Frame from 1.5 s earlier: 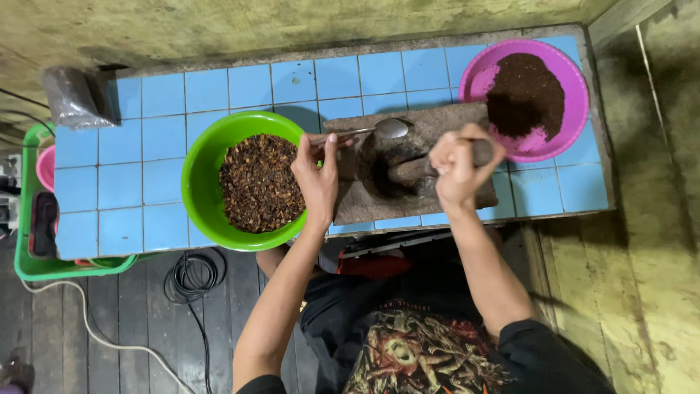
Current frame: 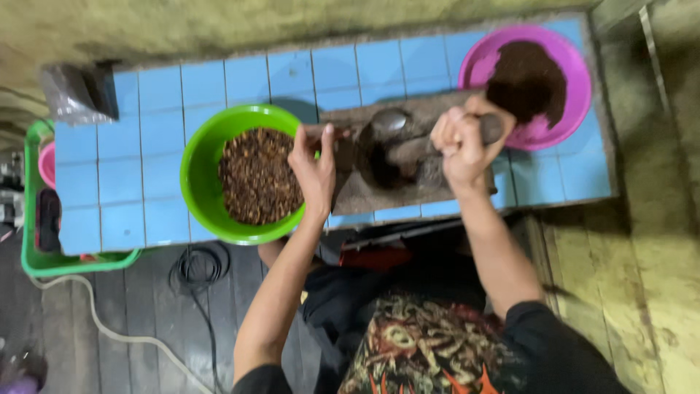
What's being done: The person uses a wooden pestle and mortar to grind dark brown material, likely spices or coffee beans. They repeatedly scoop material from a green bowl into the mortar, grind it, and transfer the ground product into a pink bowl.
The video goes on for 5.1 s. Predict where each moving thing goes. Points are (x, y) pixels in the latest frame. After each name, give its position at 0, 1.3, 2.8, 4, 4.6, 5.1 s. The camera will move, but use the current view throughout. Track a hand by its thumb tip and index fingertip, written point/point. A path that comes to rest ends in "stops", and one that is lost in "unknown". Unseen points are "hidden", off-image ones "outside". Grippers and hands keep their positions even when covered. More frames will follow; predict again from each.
wooden pestle: (440, 142) (444, 144) (441, 151) (438, 156) (450, 159) (446, 153)
right hand: (451, 109)/(458, 143) (468, 105)/(471, 133) (485, 112)/(481, 138) (471, 129)/(467, 153) (492, 133)/(484, 161) (480, 123)/(476, 152)

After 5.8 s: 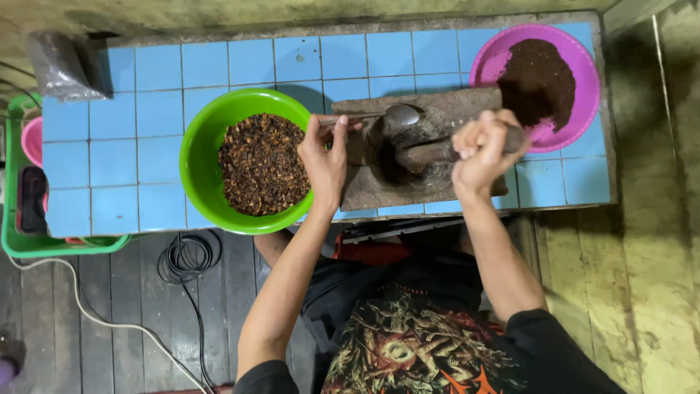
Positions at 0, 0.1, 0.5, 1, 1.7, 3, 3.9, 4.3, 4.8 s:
wooden pestle: (456, 148) (467, 156) (454, 151) (462, 156) (454, 156) (479, 153) (455, 157) (456, 152) (452, 146)
right hand: (489, 116)/(484, 141) (510, 126)/(503, 153) (478, 114)/(476, 145) (499, 128)/(484, 150) (494, 127)/(485, 148) (538, 122)/(526, 155) (469, 136)/(467, 161) (480, 125)/(478, 153) (475, 114)/(475, 143)

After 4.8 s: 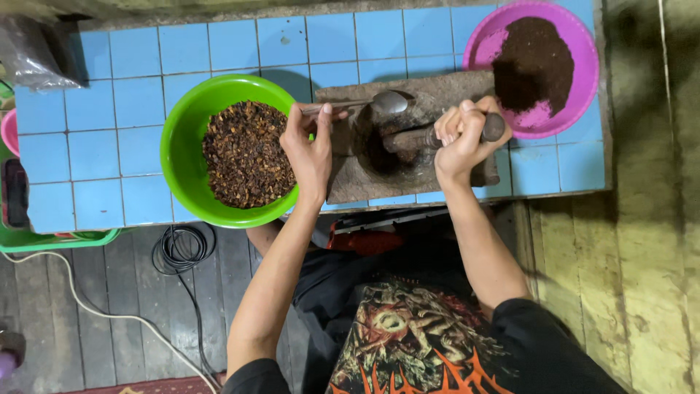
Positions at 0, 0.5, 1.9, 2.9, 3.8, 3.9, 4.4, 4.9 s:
wooden pestle: (440, 135) (448, 132) (462, 150) (452, 142) (451, 145) (458, 142) (496, 148) (436, 137)
right hand: (464, 101)/(464, 131) (497, 95)/(489, 118) (511, 124)/(497, 156) (492, 108)/(485, 136) (493, 120)/(491, 138) (510, 114)/(501, 131) (599, 133)/(571, 152) (468, 111)/(465, 132)

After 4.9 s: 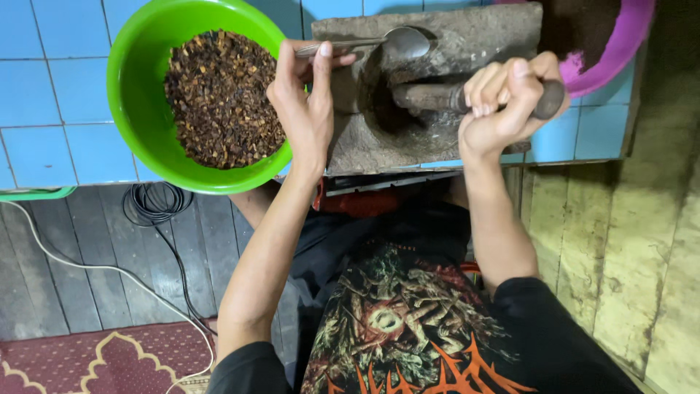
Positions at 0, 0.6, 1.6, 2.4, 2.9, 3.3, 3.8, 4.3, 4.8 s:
wooden pestle: (468, 97) (490, 105) (459, 100) (457, 94) (461, 88) (516, 94) (465, 100) (465, 84) (514, 99)
right hand: (518, 66)/(507, 93) (570, 90)/(554, 99) (480, 71)/(479, 98) (489, 63)/(479, 84) (498, 45)/(493, 75) (621, 54)/(594, 85) (500, 62)/(495, 94) (503, 41)/(498, 73) (604, 54)/(587, 87)

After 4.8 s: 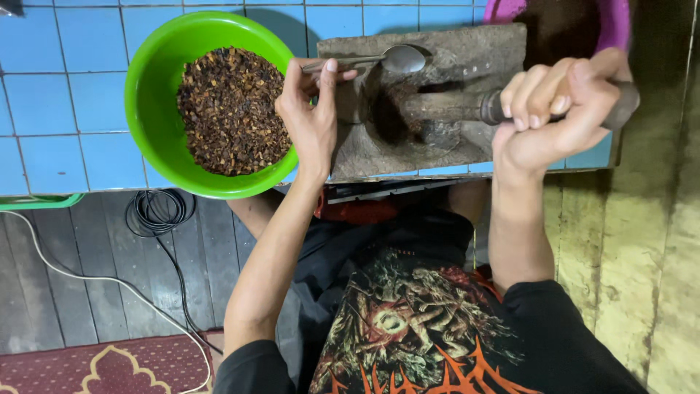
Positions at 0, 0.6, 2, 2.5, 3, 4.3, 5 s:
wooden pestle: (503, 107) (507, 105) (499, 107) (466, 102) (465, 120) (443, 130) (454, 119)
right hand: (579, 68)/(567, 96) (579, 73)/(556, 107) (566, 74)/(555, 97) (504, 69)/(497, 94) (507, 92)/(499, 120) (451, 109)/(450, 140) (479, 91)/(475, 121)

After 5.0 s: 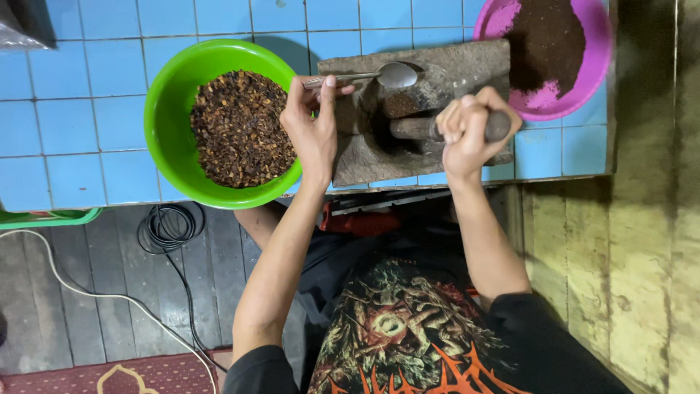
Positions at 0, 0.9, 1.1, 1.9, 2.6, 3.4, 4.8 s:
wooden pestle: (444, 128) (468, 125) (501, 120) (484, 116) (486, 116) (462, 110) (485, 105)
left hand: (331, 77)/(324, 101) (330, 80)/(332, 87) (328, 78)/(329, 93) (328, 76)/(325, 97) (329, 77)/(328, 94) (332, 78)/(336, 84) (330, 78)/(328, 95)
right hand: (465, 101)/(463, 129) (517, 87)/(511, 118) (570, 93)/(544, 130) (551, 85)/(527, 112) (548, 84)/(530, 111) (525, 71)/(507, 96) (548, 63)/(537, 90)

